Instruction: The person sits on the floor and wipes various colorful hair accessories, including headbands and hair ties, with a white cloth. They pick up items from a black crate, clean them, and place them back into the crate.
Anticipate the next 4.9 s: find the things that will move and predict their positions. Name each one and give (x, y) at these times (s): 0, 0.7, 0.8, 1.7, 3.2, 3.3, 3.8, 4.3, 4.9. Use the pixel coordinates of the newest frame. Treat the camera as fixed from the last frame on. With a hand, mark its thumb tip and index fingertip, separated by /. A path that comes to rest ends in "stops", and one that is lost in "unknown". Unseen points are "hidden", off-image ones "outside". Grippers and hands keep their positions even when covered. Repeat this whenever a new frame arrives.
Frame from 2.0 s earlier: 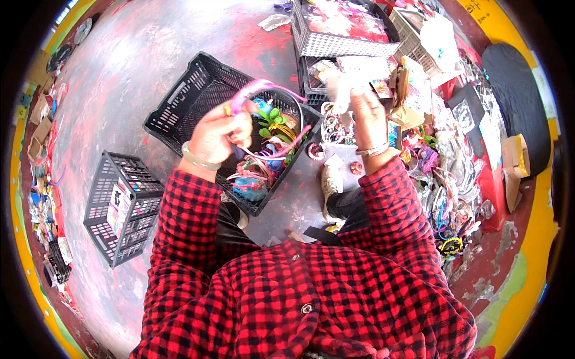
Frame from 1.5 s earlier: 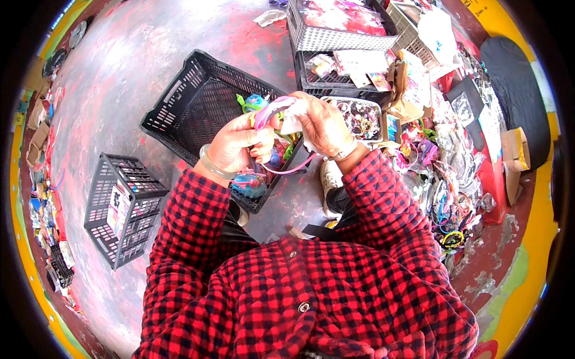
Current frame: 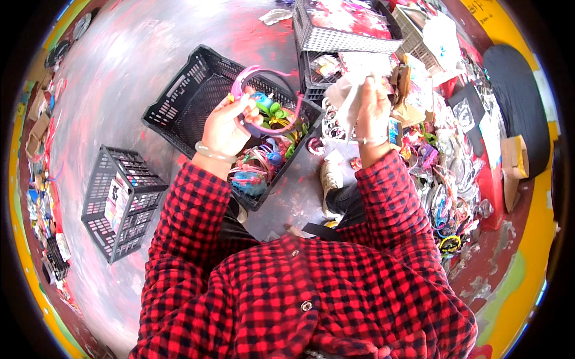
white cloth: (346, 92) (276, 138) (278, 141) (310, 102) (303, 116) (304, 117) (303, 118) (307, 115) (442, 181)
bunch of pink, purple and black headbands: (265, 99) (246, 107) (245, 108) (225, 107) (258, 118) (258, 118) (260, 114) (259, 115) (260, 108)
left hand: (245, 97)/(253, 89) (233, 91)/(240, 91) (229, 90)/(239, 91) (223, 104)/(223, 101) (263, 120)/(263, 117) (264, 119)/(263, 116) (265, 118)/(265, 113) (259, 113)/(260, 115) (253, 96)/(256, 96)
right hand: (371, 80)/(356, 76) (279, 141)/(282, 136) (283, 143)/(282, 136) (329, 94)/(324, 91) (319, 107)/(314, 108) (319, 109)/(314, 109) (319, 109)/(313, 110) (323, 106)/(319, 106) (447, 172)/(446, 169)

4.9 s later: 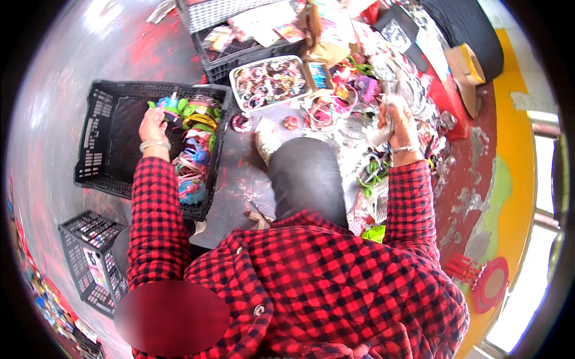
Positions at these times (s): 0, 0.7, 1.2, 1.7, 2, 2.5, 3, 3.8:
white cloth: (386, 117) (337, 128) (323, 114) (341, 123) (360, 133) (376, 144) (379, 150) (220, 169)
bunch of red, cream and black decorated headbands: (323, 112) (323, 112) (315, 112) (328, 113) (352, 126) (364, 130) (376, 119) (151, 147)
left hand: (152, 109)/(156, 107) (161, 144)/(170, 147) (162, 145)/(171, 147) (169, 144)/(176, 145) (173, 145)/(179, 144) (174, 146)/(180, 145) (173, 148)/(178, 148) (168, 163)/(168, 156)
right hand: (389, 104)/(387, 102) (330, 132)/(337, 131) (321, 118)/(324, 121) (339, 117)/(338, 121) (365, 125)/(362, 130) (381, 125)/(377, 129) (383, 121)/(375, 126) (179, 124)/(172, 126)

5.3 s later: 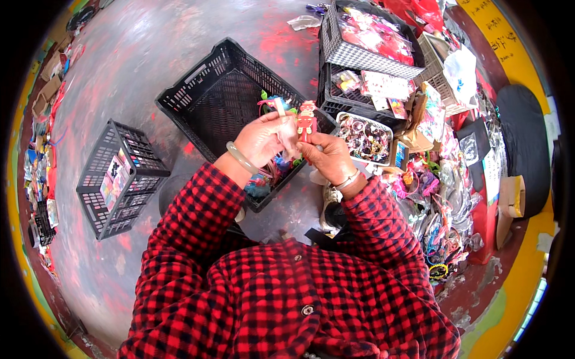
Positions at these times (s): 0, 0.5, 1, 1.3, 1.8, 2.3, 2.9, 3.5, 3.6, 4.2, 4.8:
white cloth: (318, 176) (303, 158) (345, 136) (334, 144) (318, 145) (318, 151) (326, 145) (361, 117) (349, 112) (319, 128) (345, 115)
bunch of red, cream and black decorated headbands: (295, 123) (288, 128) (295, 120) (304, 122) (296, 113) (303, 117) (303, 124) (303, 125) (304, 126) (308, 137) (308, 121)
left hand: (286, 119)/(296, 114) (282, 115)/(297, 117) (294, 135)/(299, 125) (307, 154)/(308, 140) (298, 150)/(299, 132) (309, 157)/(309, 145) (306, 166)/(308, 159) (305, 156)/(310, 143) (307, 156)/(312, 144) (307, 168)/(310, 153) (304, 154)/(307, 143)
right hand: (302, 148)/(299, 147) (292, 158)/(291, 153) (352, 127)/(350, 115) (342, 120)/(339, 117) (327, 136)/(317, 119) (314, 136)/(308, 131) (332, 123)/(324, 121) (362, 114)/(369, 106) (342, 118)/(353, 101) (326, 131)/(323, 122) (354, 114)/(356, 115)

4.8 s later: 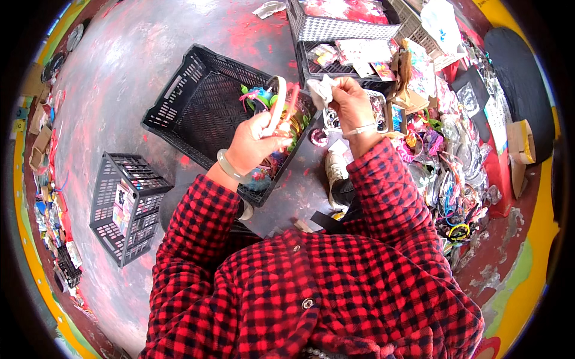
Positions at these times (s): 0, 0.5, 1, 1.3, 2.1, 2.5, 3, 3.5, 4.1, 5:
white cloth: (321, 90) (298, 110) (306, 101) (312, 101) (279, 115) (316, 93) (282, 114) (294, 114) (285, 133) (279, 133)
bunch of red, cream and black decorated headbands: (281, 106) (291, 115) (297, 114) (300, 117) (276, 104) (263, 106) (263, 114) (271, 120) (269, 125) (260, 119)
left hand: (285, 140)/(286, 128) (280, 125)/(283, 125) (294, 146)/(295, 142) (292, 152)/(294, 148) (281, 129)/(282, 122) (264, 117)/(266, 109) (274, 120)/(274, 115) (275, 115)/(281, 114) (267, 113)/(271, 110) (240, 99)/(255, 99)
right hand: (330, 86)/(332, 87) (312, 99)/(297, 100) (325, 93)/(313, 92) (330, 92)/(316, 89) (293, 125)/(286, 119) (326, 88)/(322, 86) (287, 118)/(281, 117) (291, 121)/(288, 112) (285, 124)/(279, 125) (284, 118)/(289, 122)

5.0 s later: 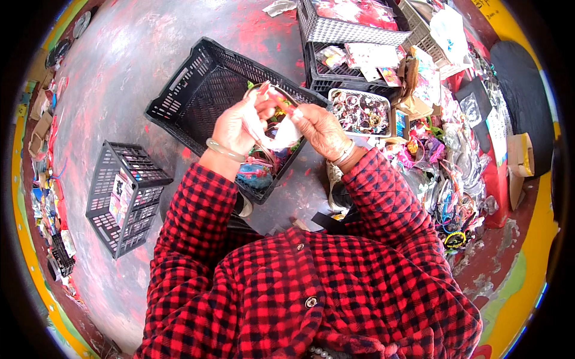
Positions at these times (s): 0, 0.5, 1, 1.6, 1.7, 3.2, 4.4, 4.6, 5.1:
white cloth: (288, 131) (292, 117) (283, 131) (290, 114) (298, 108) (271, 118) (291, 102) (281, 122) (277, 129)
bunch of red, cream and black decorated headbands: (270, 115) (280, 108) (270, 110) (265, 115) (265, 115) (255, 111) (258, 91) (258, 90) (256, 107)
left hand: (251, 93)/(266, 94) (253, 99)/(268, 105) (259, 98)/(266, 100) (237, 90)/(244, 97) (235, 89)/(242, 97) (239, 95)/(245, 96) (218, 82)/(224, 85) (215, 81)/(222, 85) (221, 79)/(245, 85)
right hand: (295, 116)/(299, 120) (300, 112)/(302, 112) (286, 135)/(289, 132) (310, 119)/(303, 109) (315, 116)/(311, 109) (283, 135)/(273, 129) (301, 118)/(291, 93) (296, 119)/(282, 103) (283, 139)/(278, 131)

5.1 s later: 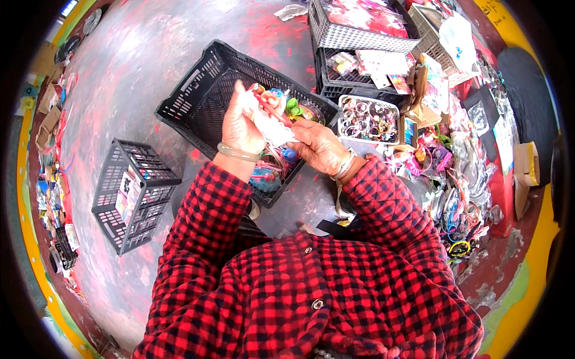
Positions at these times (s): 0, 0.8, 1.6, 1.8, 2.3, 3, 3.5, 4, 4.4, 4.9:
white cloth: (287, 135) (293, 125) (320, 127) (322, 130) (318, 147) (323, 150) (307, 158) (344, 92) (317, 114) (313, 116)
bunch of red, cream and black decorated headbands: (268, 112) (274, 110) (222, 76) (240, 78) (305, 96) (314, 109) (301, 109) (286, 92) (305, 106) (302, 107)
left hand: (234, 83)/(257, 90) (261, 95)/(268, 96) (181, 86)/(187, 86) (204, 88)/(217, 85) (309, 135)/(317, 121) (317, 149)/(326, 140) (293, 107)/(311, 110) (297, 118)/(304, 119) (311, 135)/(314, 136) (311, 136)/(314, 137)
right hand: (293, 144)/(289, 136) (293, 133)/(294, 123) (317, 122)/(314, 124) (322, 116)/(314, 119) (317, 123)/(308, 115) (321, 121)/(315, 116) (297, 144)/(292, 134) (350, 102)/(349, 83) (323, 114)/(316, 104) (320, 124)/(315, 111)

